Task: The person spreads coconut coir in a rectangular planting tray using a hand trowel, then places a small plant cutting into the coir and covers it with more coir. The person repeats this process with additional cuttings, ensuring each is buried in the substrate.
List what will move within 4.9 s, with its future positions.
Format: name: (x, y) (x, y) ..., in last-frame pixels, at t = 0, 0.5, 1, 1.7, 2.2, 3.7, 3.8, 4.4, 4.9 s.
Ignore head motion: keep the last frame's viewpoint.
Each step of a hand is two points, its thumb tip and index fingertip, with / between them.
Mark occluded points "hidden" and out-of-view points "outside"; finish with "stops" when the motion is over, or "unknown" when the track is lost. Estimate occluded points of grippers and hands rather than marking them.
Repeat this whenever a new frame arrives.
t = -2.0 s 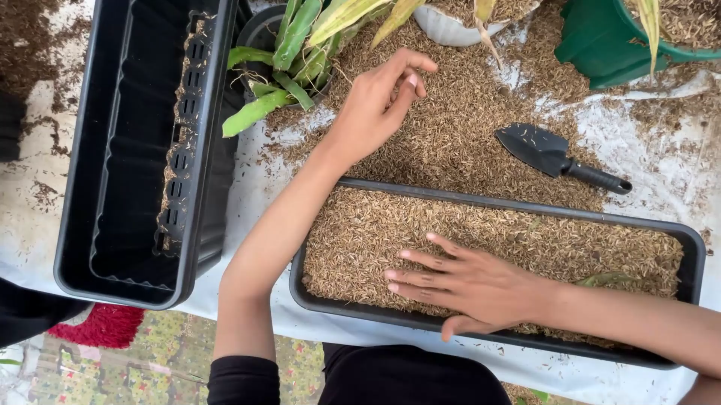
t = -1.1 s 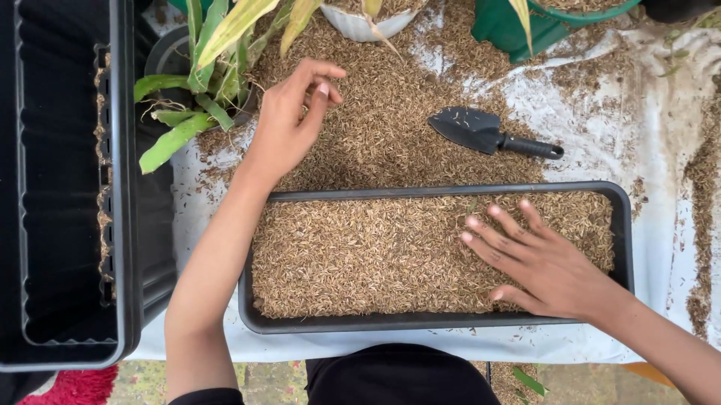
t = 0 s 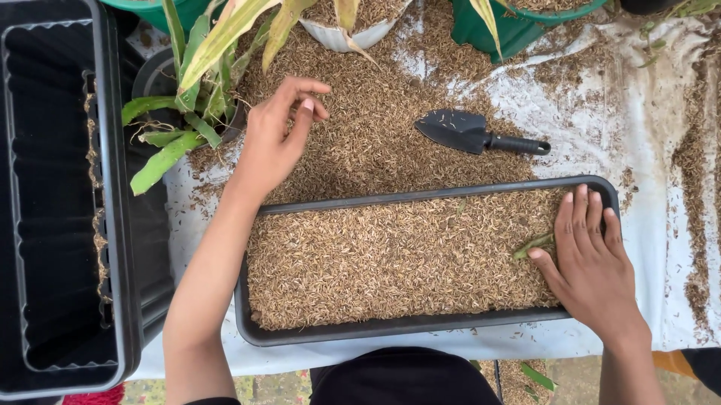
black hand trowel: (471, 133) (471, 133) (471, 133) (474, 133) (514, 86) (320, 241) (320, 241) (319, 246) (324, 244)
left hand: (302, 107)/(327, 92) (303, 109)/(327, 96) (301, 110)/(327, 96) (299, 106)/(326, 94) (305, 107)/(328, 93) (307, 100)/(319, 87) (309, 100)/(320, 89) (351, 72)/(366, 66) (378, 90)/(394, 87)
right hand: (531, 257)/(566, 196) (529, 261)/(558, 194) (528, 261)/(557, 197) (521, 141)/(519, 128) (560, 94)/(560, 72) (384, 250)/(348, 235) (391, 248)/(348, 235) (383, 254)/(348, 237) (405, 244)/(356, 236)

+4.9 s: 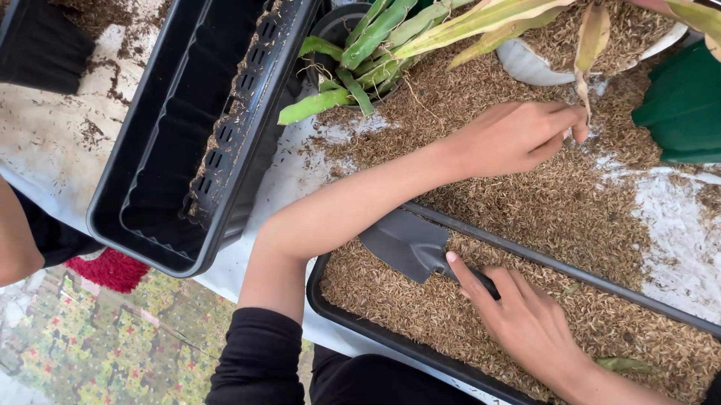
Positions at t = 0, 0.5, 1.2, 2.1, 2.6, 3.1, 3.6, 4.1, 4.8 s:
black hand trowel: (421, 251) (417, 246) (412, 263) (424, 267) stops
left hand: (556, 134)/(577, 140) (554, 147)/(572, 158) (552, 137)/(568, 150) (544, 136)/(568, 149) (546, 137)/(568, 150) (547, 139)/(569, 148) (545, 138)/(567, 151) stops
right hand: (491, 290)/(455, 260) (510, 283)/(446, 256) (506, 299)/(442, 271) (544, 334)/(525, 280) (537, 342)/(521, 307) (538, 344)/(524, 320) (547, 337)/(521, 309) (552, 334)/(524, 311) (558, 338)/(541, 345)

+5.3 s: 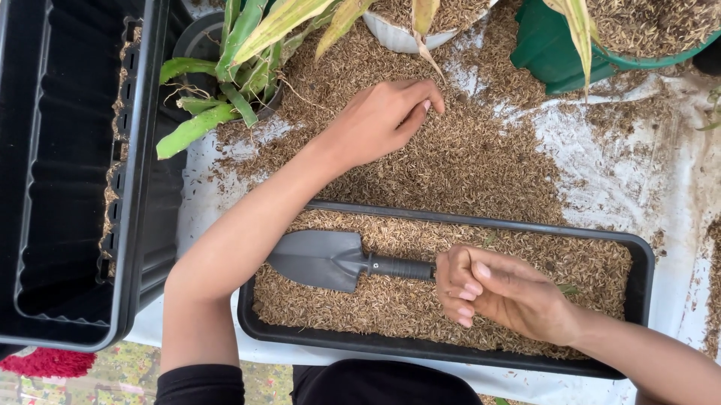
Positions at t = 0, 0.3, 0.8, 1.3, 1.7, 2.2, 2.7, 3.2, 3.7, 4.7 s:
black hand trowel: (341, 261) (341, 261) (341, 261) (341, 261) (341, 261) (341, 261) (341, 261) (340, 262) (334, 309) (329, 300)
right hand: (471, 271)/(475, 296) (455, 298)/(480, 293) (451, 310)/(477, 291) (465, 313)/(479, 292) (480, 309)/(484, 294) (469, 304)/(473, 305) (468, 305)/(469, 308) (406, 286)/(384, 252) (449, 307)/(377, 297) (452, 308)/(361, 297)

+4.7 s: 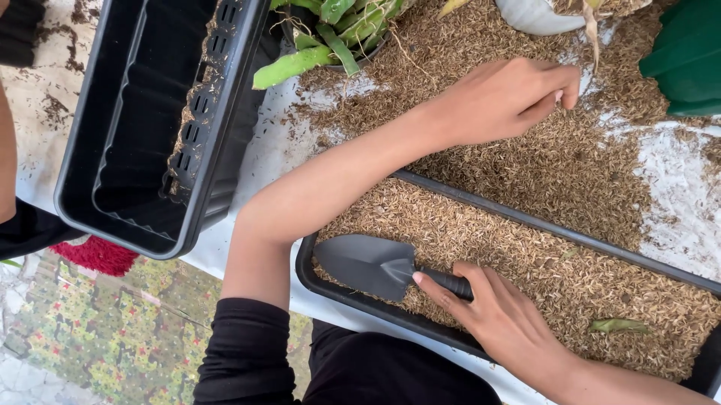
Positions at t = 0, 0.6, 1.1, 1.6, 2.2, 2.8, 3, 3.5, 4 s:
black hand trowel: (389, 270) (405, 243) (424, 220) (418, 275) (446, 296) (482, 312) (501, 292) (502, 263) (504, 251)
left hand: (545, 93)/(564, 109) (552, 73)/(572, 84) (549, 76)/(569, 90) (551, 76)/(571, 91) (540, 79)/(563, 95) (540, 79)/(563, 94) (539, 78)/(565, 95) (539, 85)/(565, 99) (544, 87)/(564, 101)
right hand: (507, 310)/(421, 275) (514, 289)/(438, 251) (522, 271)/(458, 229) (526, 318)/(452, 278) (542, 332)/(483, 300) (579, 356)/(518, 320) (577, 342)/(542, 302) (588, 313)/(543, 277) (595, 306)/(545, 266)

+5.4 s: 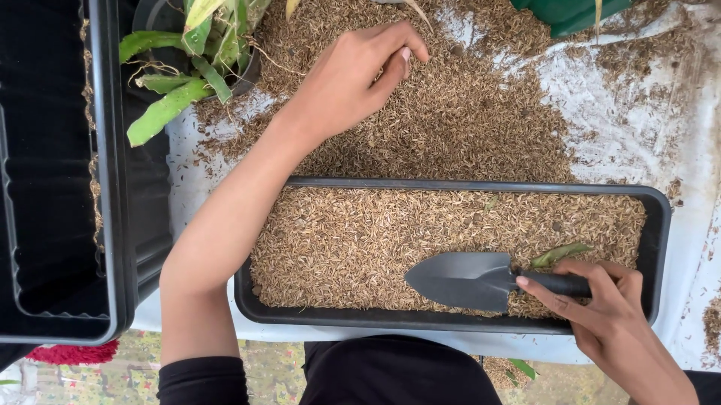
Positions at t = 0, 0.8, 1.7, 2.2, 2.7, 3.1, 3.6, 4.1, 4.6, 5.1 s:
black hand trowel: (488, 281) (516, 285) (527, 224) (517, 265) (523, 283) (454, 238) (443, 230) (545, 216) (669, 139) (551, 235)
left hand: (400, 57)/(424, 63) (396, 58)/(422, 65) (397, 57)/(422, 64) (395, 57)/(420, 66) (399, 57)/(424, 63) (395, 54)/(418, 61) (391, 46)/(420, 55) (407, 79)/(448, 75) (513, 221)/(519, 180) (439, 239)/(434, 230)
right hand: (578, 301)/(524, 279) (610, 304)/(558, 284) (608, 252)/(568, 226) (600, 287)/(556, 264) (613, 300)/(562, 279) (546, 257)/(495, 236) (529, 253)/(484, 229) (616, 276)/(578, 252) (553, 203)/(519, 174) (682, 276)/(691, 209)

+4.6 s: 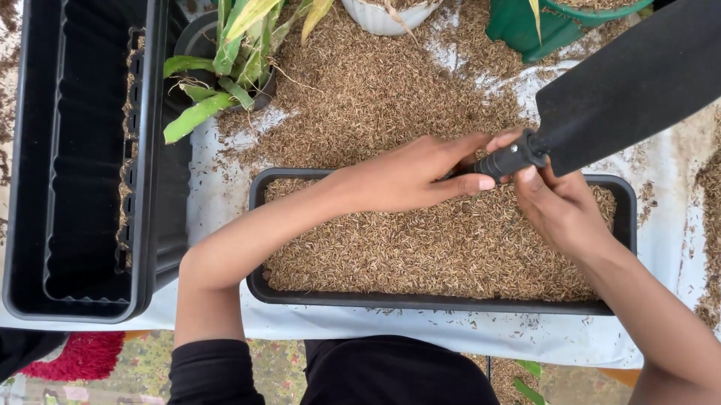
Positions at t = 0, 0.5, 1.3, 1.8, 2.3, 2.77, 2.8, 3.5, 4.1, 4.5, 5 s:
black hand trowel: (603, 110) (530, 213) (513, 209) (521, 213) (533, 208) (531, 230) (530, 231) (530, 250) (529, 268) (536, 263) (537, 254)
left hand: (489, 186)/(496, 160) (432, 222)/(428, 214) (442, 219)/(438, 205) (454, 223)/(444, 207) (474, 223)/(461, 204) (470, 242)/(457, 224) (468, 242)/(456, 225) (474, 261)/(457, 245) (472, 275)/(457, 259) (479, 271)/(462, 258) (479, 263)/(460, 248)
right hand: (521, 170)/(493, 151) (644, 241)/(644, 182) (541, 227)/(540, 196) (555, 232)/(551, 202) (578, 218)/(567, 195) (573, 250)/(566, 222) (570, 252)/(564, 223) (570, 275)/(563, 244) (571, 296)/(563, 267) (580, 292)/(572, 260) (578, 285)/(567, 257)

